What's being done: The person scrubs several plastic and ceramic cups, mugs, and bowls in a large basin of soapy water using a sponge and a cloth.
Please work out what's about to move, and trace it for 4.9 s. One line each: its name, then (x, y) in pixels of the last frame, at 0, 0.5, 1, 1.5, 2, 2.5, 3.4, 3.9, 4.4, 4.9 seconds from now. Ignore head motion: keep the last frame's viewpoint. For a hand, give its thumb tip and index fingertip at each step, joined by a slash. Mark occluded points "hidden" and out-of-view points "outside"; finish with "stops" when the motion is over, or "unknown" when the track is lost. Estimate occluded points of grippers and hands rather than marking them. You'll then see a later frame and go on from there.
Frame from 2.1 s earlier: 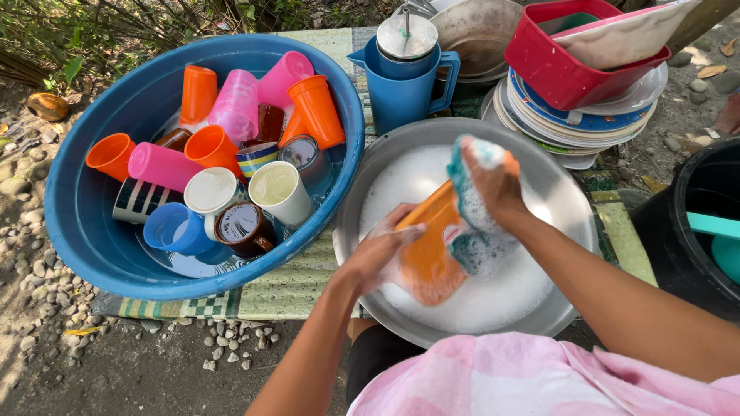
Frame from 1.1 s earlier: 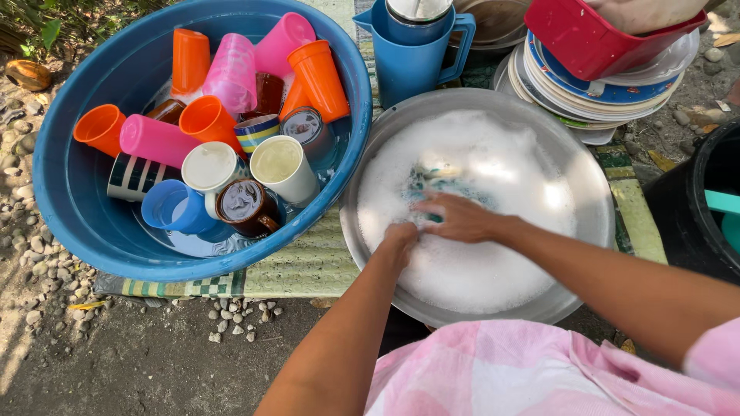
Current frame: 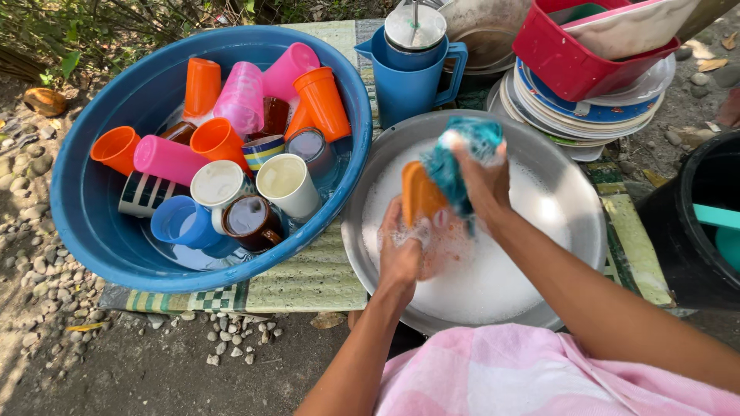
orange plastic lid: (425, 208) (463, 257) (423, 230) (429, 244) (446, 218) (443, 243) (424, 241) (414, 239) (433, 244) (436, 248)
teal dishcloth: (460, 162) (466, 196) (486, 218) (473, 219) (422, 238) (492, 214) (412, 256) (442, 248) (481, 228) (482, 243)
left hand: (423, 221)/(407, 193) (430, 230)/(427, 222) (397, 245)/(374, 226) (410, 230)/(415, 242) (420, 242)/(410, 231) (429, 251)/(423, 245) (406, 233)/(430, 236) (413, 245)/(406, 233) (411, 255)/(409, 234) (418, 259)/(410, 240)
right hand: (452, 146)/(465, 140) (451, 202)/(448, 188) (491, 254)/(506, 203) (474, 253)/(475, 220) (435, 260)/(415, 220) (513, 224)/(502, 189) (420, 274)/(417, 239) (433, 258)/(443, 219) (483, 231)/(500, 201) (484, 267)/(504, 215)

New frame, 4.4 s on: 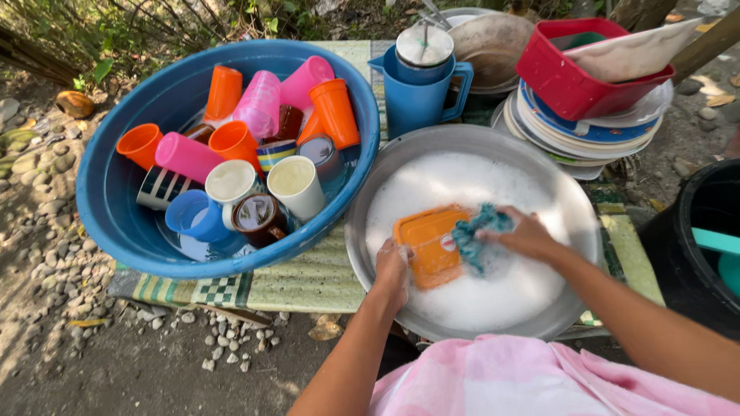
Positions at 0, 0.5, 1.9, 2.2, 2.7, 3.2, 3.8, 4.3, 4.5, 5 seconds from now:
orange plastic lid: (432, 245) (435, 249) (453, 249) (436, 242) (445, 221) (441, 254) (443, 264) (445, 270) (429, 271) (432, 253)
teal dishcloth: (480, 233) (480, 247) (478, 215) (489, 228) (509, 205) (462, 223) (430, 251) (488, 238) (454, 242) (469, 234)
left hand: (411, 254)/(410, 236) (417, 259)/(411, 242) (432, 231)/(428, 225) (418, 235)/(420, 235) (399, 226)/(400, 221) (415, 239)/(421, 226) (399, 260)/(404, 261) (401, 261)/(397, 258) (402, 267)/(395, 261) (407, 262)/(400, 257)
right hand: (481, 235)/(500, 209) (481, 270)/(502, 222) (470, 238)/(460, 210) (476, 258)/(470, 236) (518, 228)/(514, 201) (456, 247)/(474, 211) (433, 288)/(420, 255) (511, 257)/(489, 237) (469, 261)/(455, 240) (476, 234)/(474, 213)

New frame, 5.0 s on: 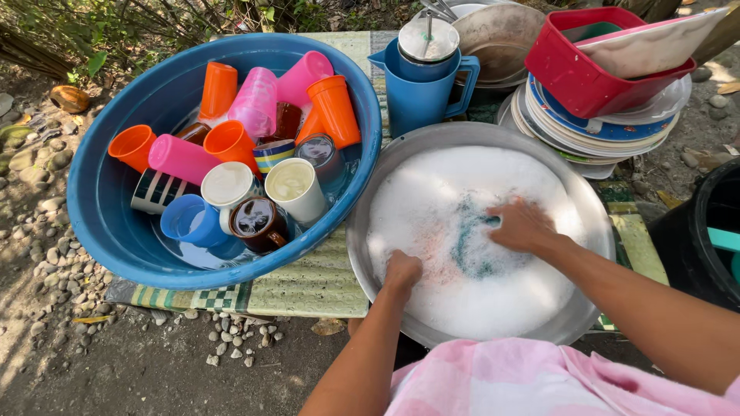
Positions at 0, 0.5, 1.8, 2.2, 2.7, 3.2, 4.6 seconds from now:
orange plastic lid: (437, 254) hidden (421, 255) (424, 260) (522, 235) (505, 212) (429, 212)
teal dishcloth: (476, 237) (441, 246) (451, 240) (457, 235) (467, 200) (471, 178) (543, 210)
left hand: (412, 265)/(404, 259) (402, 260)/(397, 263) (399, 255)/(390, 256) (406, 259)/(403, 260) (435, 224)/(438, 211) (441, 224)/(446, 206) (402, 220)/(393, 203)
right hand: (484, 238)/(481, 214) (457, 266)/(439, 241) (462, 264)/(450, 230) (478, 250)/(478, 221) (428, 238)/(422, 207) (423, 214)/(418, 191) (533, 218)/(517, 186)

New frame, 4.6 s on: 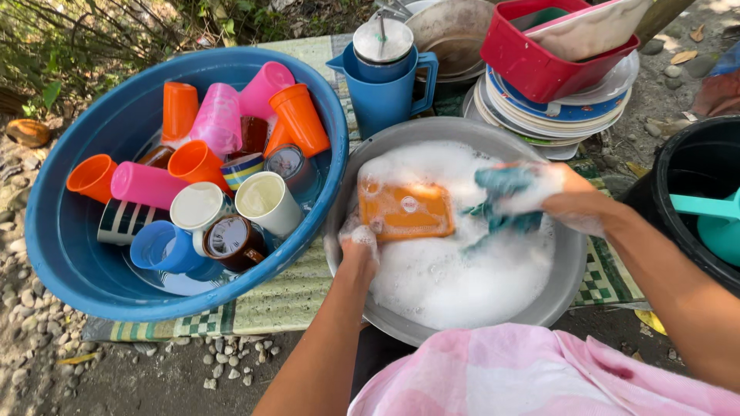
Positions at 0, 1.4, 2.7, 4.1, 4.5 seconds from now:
orange plastic lid: (406, 210) (402, 167) (417, 200) (294, 211) (294, 211)
teal dishcloth: (506, 199) (465, 225) stops
left hand: (380, 221)/(370, 205) (362, 189)/(360, 183) (387, 218)/(398, 212) (415, 186)/(406, 159) (471, 150)/(485, 134)
right hand: (500, 207)/(483, 178) (436, 183)/(465, 143) (478, 174)/(457, 195) (454, 210)/(441, 200) (582, 60)/(574, 19)

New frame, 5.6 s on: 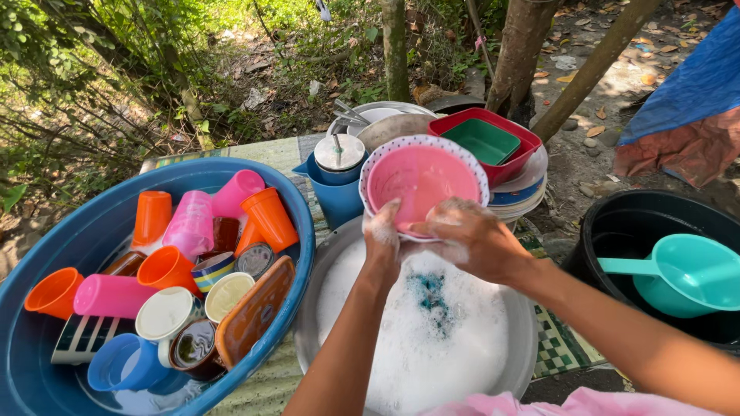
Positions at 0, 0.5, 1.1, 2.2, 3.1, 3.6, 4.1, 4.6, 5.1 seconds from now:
teal dishcloth: (430, 295) (430, 295) (430, 295) (434, 301) (417, 305) (368, 292) (365, 277) (395, 265) (362, 284)
pink plastic bowl: (422, 187) (392, 202) (386, 207) (363, 330) (365, 316) (342, 340) (337, 283) (356, 295) (353, 274)
white perforated bowl: (423, 192) (391, 203) (384, 207) (330, 316) (298, 295) stops
red rectangular container: (488, 146) (471, 151) (468, 149) (342, 337) stops
green rectangular container: (481, 142) (470, 140) (471, 144) (340, 345) stops
left hand: (397, 199)/(387, 195) (373, 220)/(361, 211) (369, 222)/(353, 211) (353, 335)/(296, 319) (380, 329)/(390, 331) (289, 310)/(311, 309) (290, 274)/(319, 263) (313, 260)/(338, 254) (288, 249)/(332, 250)
right hand: (432, 246)/(416, 230) (486, 159)/(480, 157) (444, 186)/(458, 170) (425, 398)/(403, 343) (423, 328)/(418, 317) (329, 343)/(332, 308) (348, 298)/(343, 288) (363, 324)/(351, 274) (313, 333)/(309, 265)

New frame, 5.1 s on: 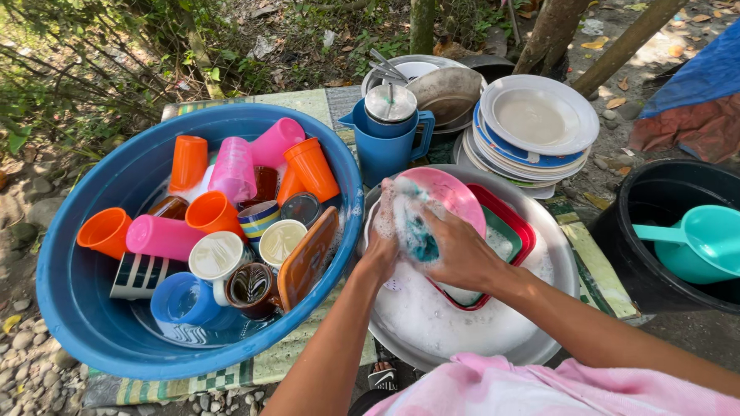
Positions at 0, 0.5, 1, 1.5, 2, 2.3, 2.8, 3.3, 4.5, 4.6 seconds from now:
teal dishcloth: (416, 231) (488, 166) (437, 301) (454, 302) (450, 312) (465, 195) (469, 190) (443, 209) (463, 209) (465, 205)
pink plastic bowl: (442, 213) (429, 208) (399, 229) (417, 248) (403, 237) (439, 244) (440, 240) (430, 245) (426, 237) (424, 232)
left hand: (385, 183)/(417, 189) (377, 198)/(390, 196) (356, 195)/(372, 206) (385, 214)/(391, 208) (374, 204)/(379, 199) (413, 199)/(418, 191) (426, 220)/(435, 219) (421, 220)/(422, 200) (387, 180)/(398, 201) (373, 180)/(388, 199)
right hand: (414, 263)/(409, 199) (476, 183)/(468, 178) (436, 307)/(425, 274) (429, 311)/(417, 297) (473, 307)/(451, 282) (477, 229)/(475, 178) (454, 192)/(465, 160) (443, 194)/(449, 177) (422, 199)/(434, 197) (433, 199)/(430, 190)

